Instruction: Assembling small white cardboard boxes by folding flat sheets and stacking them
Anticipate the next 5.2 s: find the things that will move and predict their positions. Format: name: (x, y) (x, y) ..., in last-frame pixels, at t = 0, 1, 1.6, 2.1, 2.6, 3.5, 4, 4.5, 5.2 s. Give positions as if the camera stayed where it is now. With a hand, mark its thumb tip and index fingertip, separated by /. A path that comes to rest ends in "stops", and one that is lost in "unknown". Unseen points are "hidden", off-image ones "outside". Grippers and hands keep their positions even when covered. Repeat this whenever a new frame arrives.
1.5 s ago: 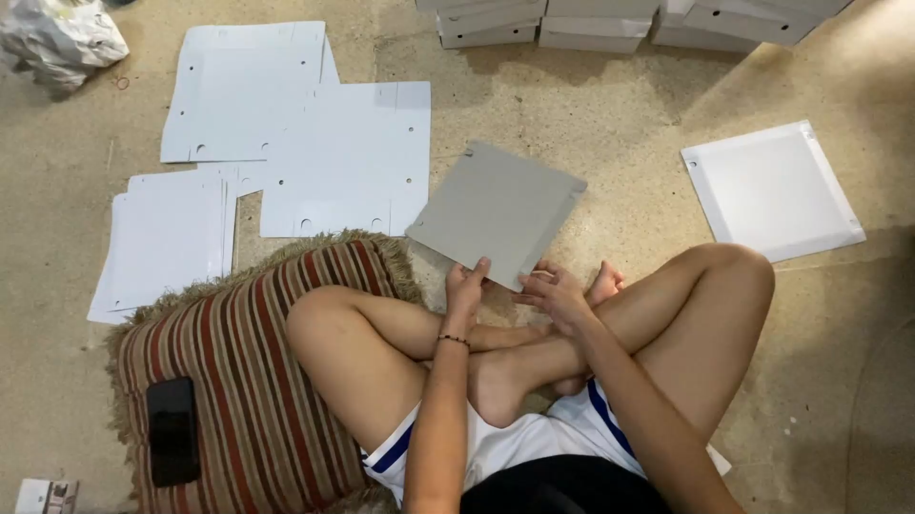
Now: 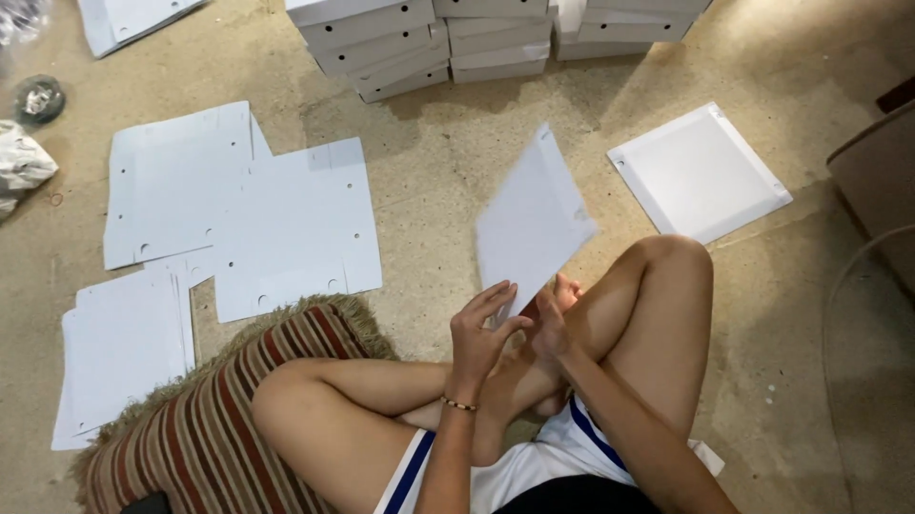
white and grey cardboard sheet: (532, 224) (492, 230) (498, 242) (486, 261) (441, 269) (430, 267) (473, 254) (504, 233) (439, 265)
white and grey cardboard sheet: (535, 224) (495, 230) (504, 245) (522, 253) (674, 137) (704, 186) stops
left hand: (535, 317)/(515, 286) (516, 285)/(503, 274) (504, 290)/(507, 284) (467, 295)/(478, 305) (377, 300)/(394, 316) (353, 305)/(358, 299) (424, 321)/(424, 317) (495, 332)/(476, 315) (472, 298)/(482, 295)
right hand: (553, 285)/(538, 264) (492, 329)/(492, 286) (495, 332)/(499, 282) (554, 275)/(553, 288) (765, 179)/(772, 186) (743, 221)/(791, 215) (487, 320)/(496, 308) (533, 289)/(544, 269) (497, 309)/(495, 282)

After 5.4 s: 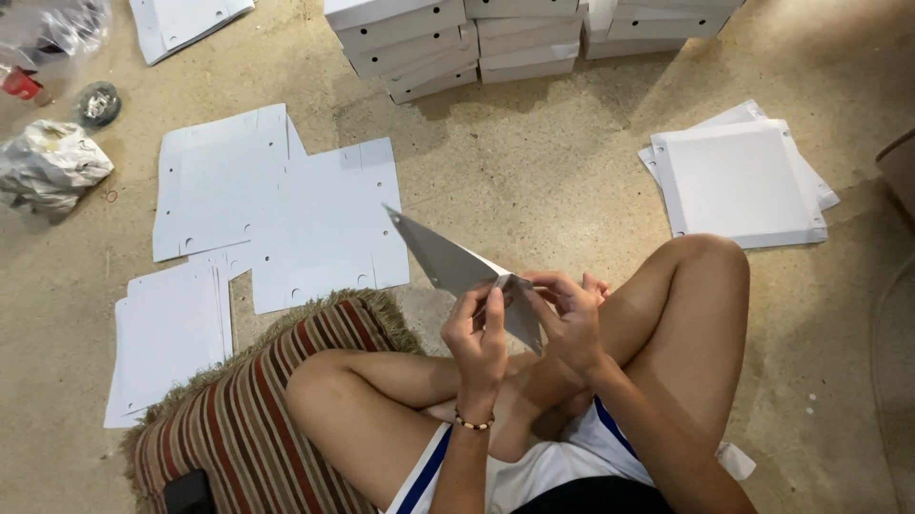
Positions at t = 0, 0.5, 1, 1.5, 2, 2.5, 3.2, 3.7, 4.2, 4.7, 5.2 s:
white and grey cardboard sheet: (460, 271) (469, 285) (472, 287) (468, 289) (467, 286) (466, 300) (463, 297) (463, 289) (477, 281) (479, 276) (503, 314)
left hand: (492, 288)/(502, 287) (503, 294)/(503, 292) (518, 300)/(517, 299) (521, 304)/(519, 301) (516, 309)/(519, 307) (521, 308)/(522, 302) (513, 306)/(513, 300) (526, 305)/(526, 302) (530, 298)/(528, 298) (511, 277)/(499, 278) (493, 294)/(498, 271)
right hand: (524, 294)/(521, 283) (526, 292)/(525, 291) (527, 297)/(524, 295) (530, 297)/(526, 295) (528, 300)/(524, 297) (532, 293)/(530, 288) (529, 306)/(522, 293) (520, 307)/(520, 289) (516, 328)/(517, 281) (511, 341)/(522, 286) (541, 338)/(562, 287)

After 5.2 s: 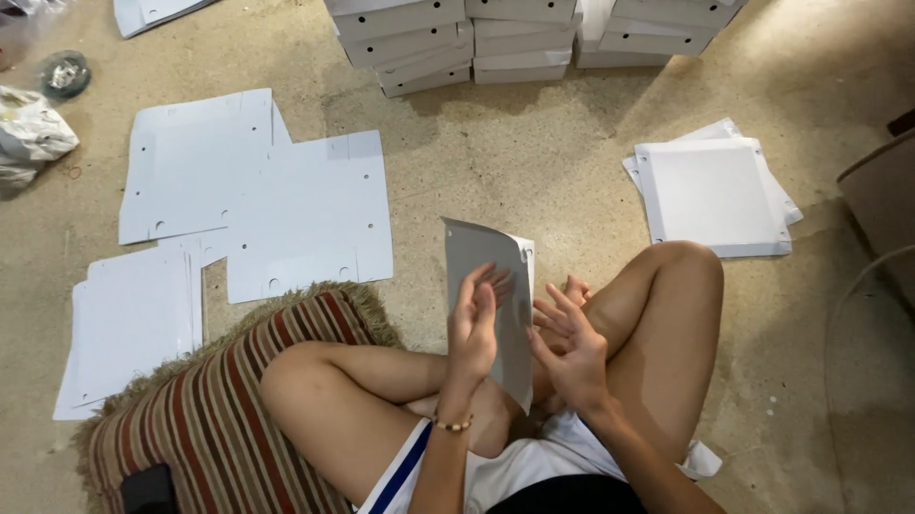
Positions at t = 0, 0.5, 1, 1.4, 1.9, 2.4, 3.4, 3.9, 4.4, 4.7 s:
white and grey cardboard sheet: (495, 307) (506, 290) (505, 285) (502, 284) (490, 282) (490, 281) (468, 289) (494, 302) stops
left hand: (488, 285)/(492, 264) (551, 383)/(539, 357) (522, 351)/(521, 354) (523, 344)/(522, 346) (524, 343)/(524, 339) (527, 345)/(525, 339) (517, 341)/(513, 336) (554, 372)/(547, 364) (527, 274)/(522, 271) (520, 271)/(523, 272)
right hand: (530, 333)/(552, 283) (557, 285)/(576, 262) (540, 333)/(542, 336) (540, 341)/(539, 342) (529, 345)/(531, 338) (530, 346)/(533, 341) (520, 364)/(515, 354) (510, 279)/(522, 261) (533, 283)/(530, 267) (532, 287)/(526, 270)

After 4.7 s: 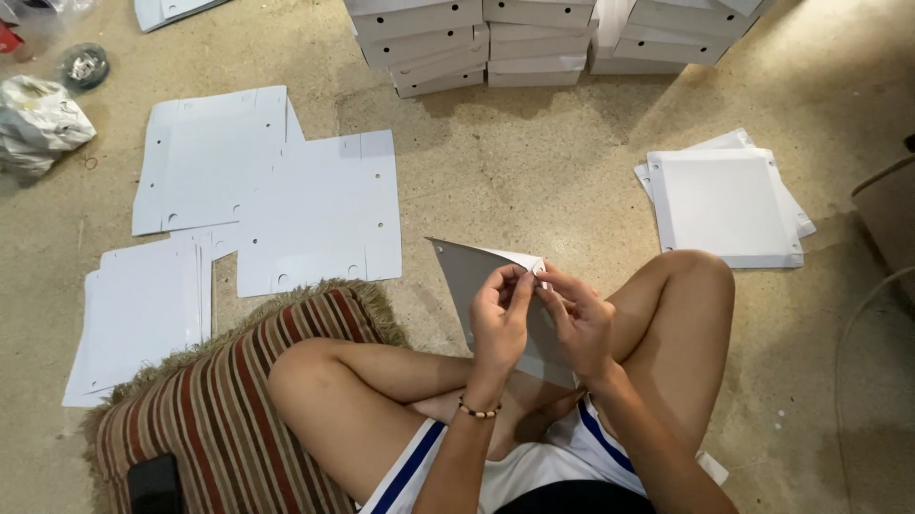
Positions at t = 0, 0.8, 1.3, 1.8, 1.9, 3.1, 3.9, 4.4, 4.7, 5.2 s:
white and grey cardboard sheet: (497, 303) (502, 243) (528, 301) (535, 282) (549, 266) (524, 273) (478, 303) (498, 294) (492, 224) (509, 252)
left hand: (532, 275)/(534, 276) (557, 276)/(546, 272) (546, 295)/(519, 309) (550, 303)/(513, 334) (555, 302)/(531, 329) (560, 381)/(558, 362) (457, 284)/(463, 290) (505, 299)/(504, 293) (534, 294)/(534, 273) (508, 323)/(504, 322)
right hand: (543, 291)/(538, 274) (524, 322)/(541, 287) (540, 306)/(547, 276) (539, 312)/(539, 295) (547, 312)/(549, 295) (574, 265)/(585, 234) (501, 341)/(484, 337) (515, 325)/(513, 317) (526, 305)/(535, 293) (529, 306)/(532, 307)

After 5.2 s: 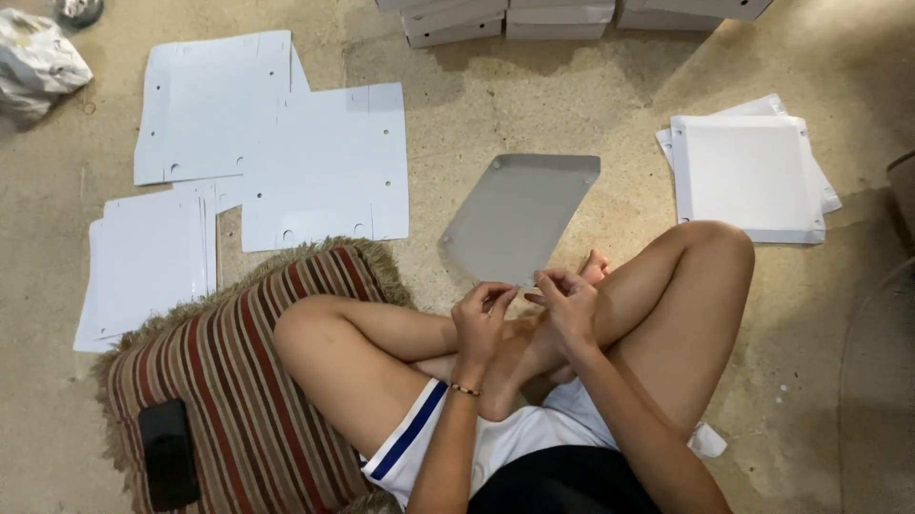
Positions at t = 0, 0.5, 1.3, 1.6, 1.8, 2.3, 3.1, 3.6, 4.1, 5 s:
white and grey cardboard sheet: (519, 217) (490, 212) (454, 225) (445, 229) (448, 223) (448, 222) (442, 226) (442, 225) (439, 229) (430, 239)
right hand: (536, 274)/(539, 275) (516, 291)/(526, 275) (513, 299)/(512, 281) (508, 297)/(503, 289) (512, 294)/(509, 285) (514, 291)/(511, 280) (510, 292)/(506, 288) (512, 289)/(509, 285) (508, 289)/(512, 279) (505, 292)/(499, 284)

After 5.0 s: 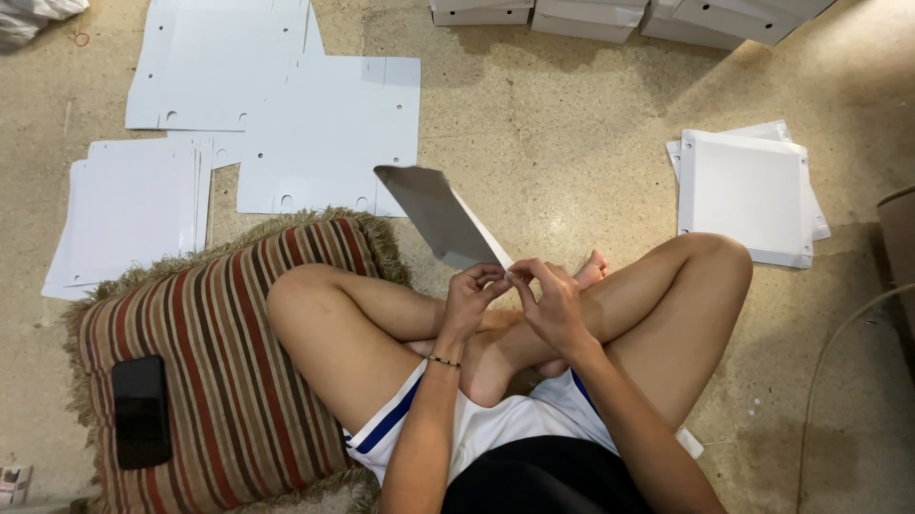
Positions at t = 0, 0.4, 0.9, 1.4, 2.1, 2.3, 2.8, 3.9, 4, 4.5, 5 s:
white and grey cardboard sheet: (443, 218) (455, 202) (447, 206) (455, 203) (458, 198) (450, 200) (445, 204) (508, 264) stops
left hand: (513, 281)/(508, 269) (508, 277)/(502, 263) (506, 278)/(499, 268) (510, 279)/(504, 268) (508, 276)/(502, 264) (503, 272)/(497, 264) (504, 273)/(497, 267) (546, 204)/(520, 201) (533, 209)/(521, 201) (528, 218)/(507, 220) (541, 235)/(529, 229)
right hand: (513, 279)/(509, 271) (518, 278)/(516, 266) (510, 277)/(511, 264) (512, 275)/(517, 269) (512, 277)/(512, 274) (510, 283)/(502, 273) (518, 304)/(515, 273) (544, 244)/(539, 231) (547, 241)/(540, 229) (560, 237)/(551, 223) (554, 233)/(553, 227)

